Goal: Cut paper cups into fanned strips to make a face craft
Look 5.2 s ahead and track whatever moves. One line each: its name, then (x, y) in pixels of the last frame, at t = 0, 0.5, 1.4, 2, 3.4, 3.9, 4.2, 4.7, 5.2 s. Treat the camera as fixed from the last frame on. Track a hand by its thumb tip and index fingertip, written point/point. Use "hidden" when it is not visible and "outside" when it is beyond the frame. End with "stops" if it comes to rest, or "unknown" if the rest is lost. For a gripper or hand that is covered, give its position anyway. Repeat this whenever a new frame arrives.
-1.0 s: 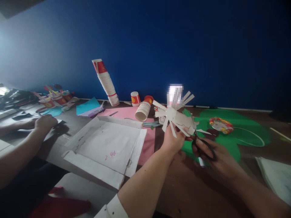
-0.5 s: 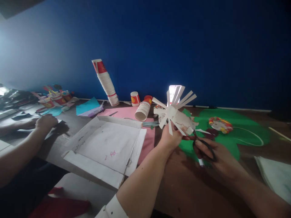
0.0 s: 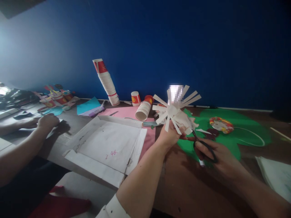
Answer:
white paper cup cut into fanned strips: (174, 112) (176, 110) (180, 108) (182, 108) hidden hidden (186, 108) (187, 108) (190, 105)
left hand: (189, 127)/(185, 127) (186, 125)/(184, 128) (183, 125)/(181, 125) (183, 124)/(181, 123) unknown
right hand: (193, 141)/(196, 152) (193, 141)/(187, 144) (192, 144)/(186, 143) (191, 145)/(186, 144) (191, 143)/(185, 144) (192, 143)/(189, 148) (192, 143)/(187, 147) (192, 144)/(190, 150) (193, 142)/(185, 140)

